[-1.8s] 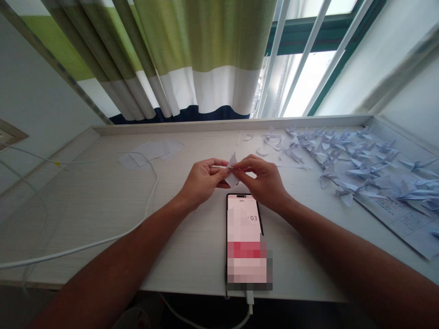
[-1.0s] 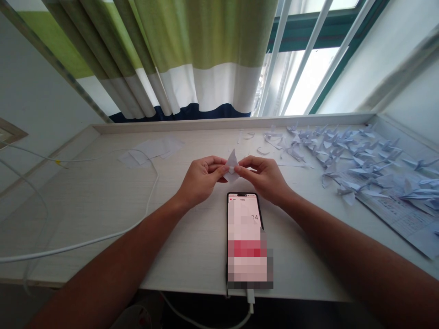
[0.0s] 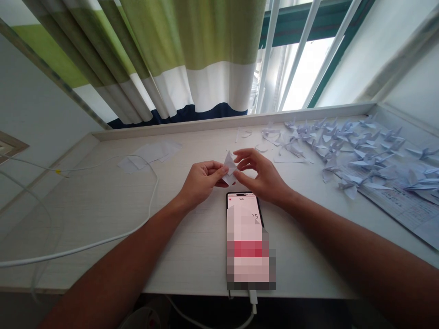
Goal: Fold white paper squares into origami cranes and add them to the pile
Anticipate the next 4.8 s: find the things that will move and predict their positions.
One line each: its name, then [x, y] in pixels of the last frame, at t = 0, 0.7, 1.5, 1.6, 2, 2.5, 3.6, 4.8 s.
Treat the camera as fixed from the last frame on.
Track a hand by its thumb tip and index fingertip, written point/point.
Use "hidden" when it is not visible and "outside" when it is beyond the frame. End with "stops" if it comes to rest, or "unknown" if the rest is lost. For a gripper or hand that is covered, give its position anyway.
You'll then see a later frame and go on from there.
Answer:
left hand: [235, 166]/[231, 171] [236, 169]/[232, 173] [222, 161]/[224, 169] [221, 166]/[227, 167] [230, 172]/[228, 167] [231, 171]/[230, 168] [237, 171]/[230, 167] [224, 171]/[228, 173]
right hand: [232, 172]/[231, 160] [234, 167]/[232, 162] [231, 182]/[221, 179] [232, 180]/[223, 178] [232, 179]/[226, 177] [236, 173]/[226, 174] [234, 169]/[227, 163] [232, 171]/[226, 167]

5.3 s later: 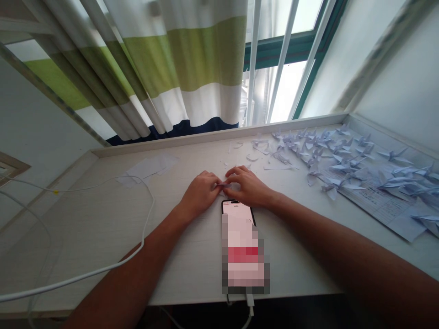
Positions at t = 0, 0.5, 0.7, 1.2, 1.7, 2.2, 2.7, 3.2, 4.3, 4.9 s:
left hand: [222, 184]/[224, 187] [220, 181]/[221, 174] [217, 179]/[219, 174] [214, 180]/[212, 182] [210, 180]/[218, 184] [220, 187]/[223, 185] [224, 187]/[222, 183] [221, 184]/[220, 186] [217, 187]/[216, 188] [220, 186]/[222, 188]
right hand: [225, 190]/[224, 188] [223, 193]/[219, 187] [224, 192]/[221, 187] [217, 200]/[217, 191] [225, 185]/[218, 184] [228, 185]/[225, 186] [229, 188]/[227, 190] [229, 188]/[222, 186] [231, 182]/[225, 184] [229, 183]/[226, 185]

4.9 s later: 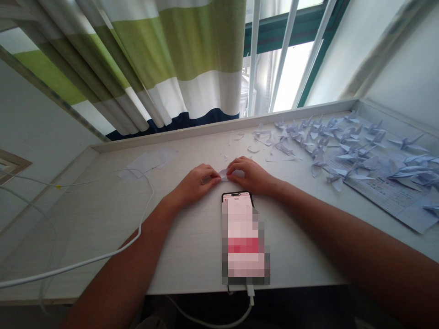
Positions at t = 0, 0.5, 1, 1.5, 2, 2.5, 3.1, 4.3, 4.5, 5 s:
left hand: [220, 179]/[222, 181] [222, 180]/[226, 183] [224, 182]/[227, 183] [222, 176]/[219, 178] [220, 178]/[219, 173] [218, 179]/[220, 173] [211, 175]/[216, 171] [215, 177]/[215, 181] [216, 177]/[220, 175] [220, 182]/[224, 182]
right hand: [229, 176]/[226, 178] [230, 178]/[229, 183] [232, 180]/[231, 183] [228, 180]/[233, 182] [230, 180]/[231, 177] [226, 179]/[226, 167] [226, 179]/[226, 172] [227, 173]/[228, 175] [228, 173]/[225, 172] [235, 178]/[229, 181]

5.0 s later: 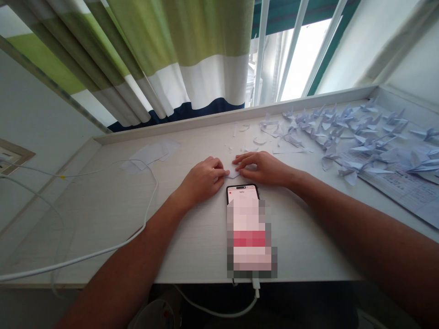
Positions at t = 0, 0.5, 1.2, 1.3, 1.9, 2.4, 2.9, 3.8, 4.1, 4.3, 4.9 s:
partly folded white origami paper: [233, 172] [230, 172] [225, 160] [229, 164] [230, 166] [234, 170] [229, 158] [228, 170] [228, 170] [227, 168] [230, 161]
left hand: [224, 175]/[229, 175] [226, 173]/[228, 168] [235, 162]/[234, 170] [239, 168]/[237, 175] [239, 166]/[242, 167] [242, 170]/[245, 180] [234, 163]/[234, 164] [224, 170]/[224, 172] [205, 162]/[213, 159] [220, 174]/[222, 167] [223, 159]/[225, 162]
right hand: [241, 171]/[234, 174] [233, 171]/[228, 170] [226, 161]/[225, 161] [225, 165]/[221, 166] [228, 156]/[218, 159] [244, 133]/[229, 153] [234, 148]/[234, 160] [234, 170]/[232, 174] [235, 170]/[233, 175] [234, 169]/[228, 169] [237, 154]/[238, 161]

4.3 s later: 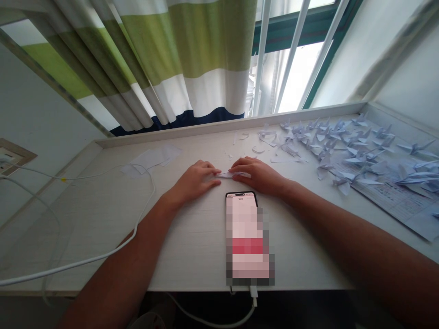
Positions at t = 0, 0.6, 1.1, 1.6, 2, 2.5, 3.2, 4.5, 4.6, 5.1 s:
left hand: [220, 180]/[222, 173] [223, 166]/[225, 169] [226, 168]/[223, 170] [228, 173]/[223, 170] [228, 170]/[223, 173] [220, 159]/[223, 170] [225, 171]/[221, 179] [231, 178]/[233, 181] [230, 175]/[233, 179] [232, 176]/[233, 170]
right hand: [234, 176]/[228, 175] [237, 161]/[237, 169] [236, 163]/[238, 170] [236, 164]/[236, 171] [235, 164]/[236, 171] [236, 164]/[236, 171] [236, 166]/[236, 173] [235, 175]/[233, 181] stops

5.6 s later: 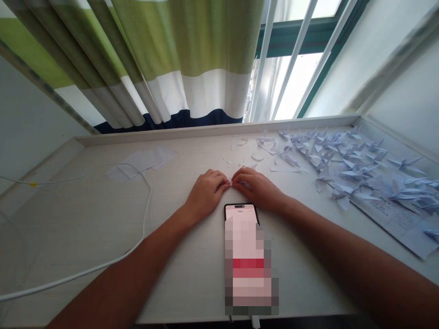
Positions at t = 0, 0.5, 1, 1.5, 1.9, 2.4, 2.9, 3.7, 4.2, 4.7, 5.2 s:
partly folded white origami paper: [230, 184] [231, 182] [234, 181] [232, 188] [232, 191] [228, 194] [228, 190] [230, 193] [230, 188] stops
left hand: [229, 184]/[231, 188] [228, 185]/[228, 181] [229, 185]/[230, 181] [226, 182]/[231, 187] [226, 197]/[232, 192] [227, 197]/[229, 197] [227, 191]/[229, 194] [225, 192]/[230, 195] [228, 190]/[231, 191] [226, 182]/[228, 183] [229, 186]/[228, 185]
right hand: [235, 184]/[232, 188] [236, 184]/[235, 189] [235, 185]/[232, 178] [242, 184]/[231, 187] [237, 191]/[230, 191] [233, 194]/[230, 199] [233, 189]/[231, 193] [236, 192]/[230, 192] [232, 186]/[230, 190] [232, 188]/[228, 190] [235, 182]/[232, 184]

